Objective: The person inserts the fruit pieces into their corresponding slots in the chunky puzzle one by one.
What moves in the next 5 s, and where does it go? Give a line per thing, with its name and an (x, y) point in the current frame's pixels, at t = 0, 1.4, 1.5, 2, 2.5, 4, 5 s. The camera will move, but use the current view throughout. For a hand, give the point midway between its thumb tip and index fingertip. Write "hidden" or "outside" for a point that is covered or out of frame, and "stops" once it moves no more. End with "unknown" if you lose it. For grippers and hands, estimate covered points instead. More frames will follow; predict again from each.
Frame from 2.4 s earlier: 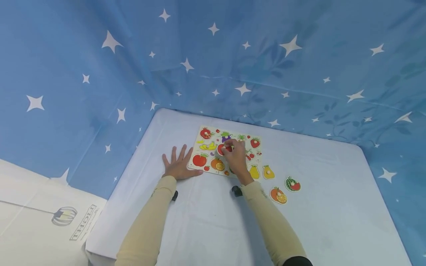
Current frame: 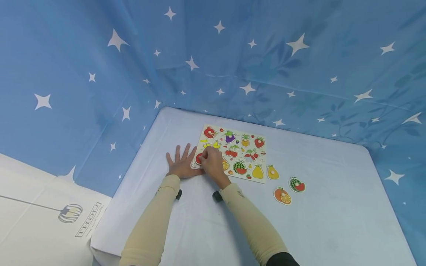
right hand: (204, 158) (207, 147) (208, 147) (214, 147) (225, 146) (261, 147) (284, 160)

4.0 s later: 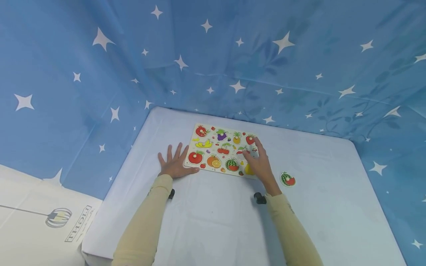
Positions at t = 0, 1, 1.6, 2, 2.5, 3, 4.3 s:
orange fruit puzzle piece: (274, 191) (274, 191) (274, 191) (274, 191) (273, 190) (274, 190) (276, 174)
right hand: (252, 144) (275, 156) (281, 173) (279, 182) (279, 187) (278, 187) (282, 172)

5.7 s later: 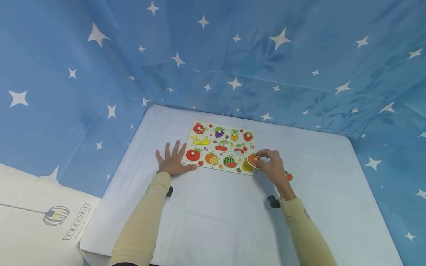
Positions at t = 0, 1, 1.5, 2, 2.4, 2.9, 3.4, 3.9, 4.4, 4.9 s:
orange fruit puzzle piece: (254, 160) (236, 159) (225, 159) (218, 160) (212, 160) stops
right hand: (259, 158) (240, 157) (229, 157) (221, 158) (215, 159) (214, 155) (213, 155) (213, 156) (213, 155) (215, 146)

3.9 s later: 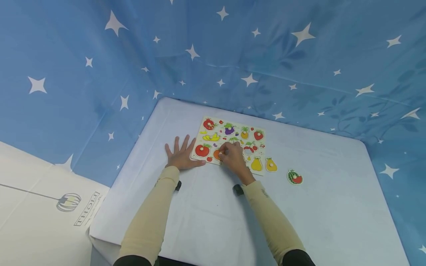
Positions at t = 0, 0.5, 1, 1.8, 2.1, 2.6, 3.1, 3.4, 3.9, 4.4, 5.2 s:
right hand: (223, 153) (222, 152) (225, 144) (242, 138) (251, 138) (267, 140) (282, 145) (291, 150) (303, 159) (301, 170) (299, 175)

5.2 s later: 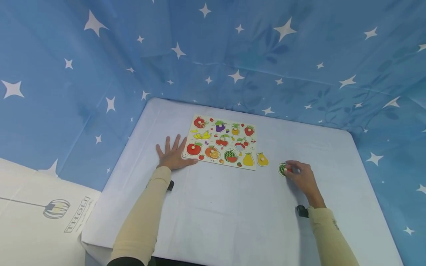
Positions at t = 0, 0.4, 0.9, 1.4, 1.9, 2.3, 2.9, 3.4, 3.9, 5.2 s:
watermelon puzzle piece: (286, 170) (286, 169) (284, 167) (282, 165) (278, 161) (272, 157) (260, 154) (250, 152) (243, 152) (230, 155)
right hand: (290, 168) (289, 168) (288, 165) (286, 163) (282, 159) (276, 155) (264, 151) (254, 150) (246, 151) (232, 154)

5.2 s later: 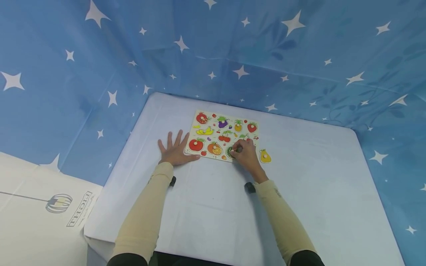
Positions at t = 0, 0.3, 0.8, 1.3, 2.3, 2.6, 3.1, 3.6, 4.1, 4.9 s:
right hand: (235, 151) (235, 151) (236, 151) (240, 143) (250, 145) (256, 146) (266, 149) (273, 151) (271, 151) (269, 152)

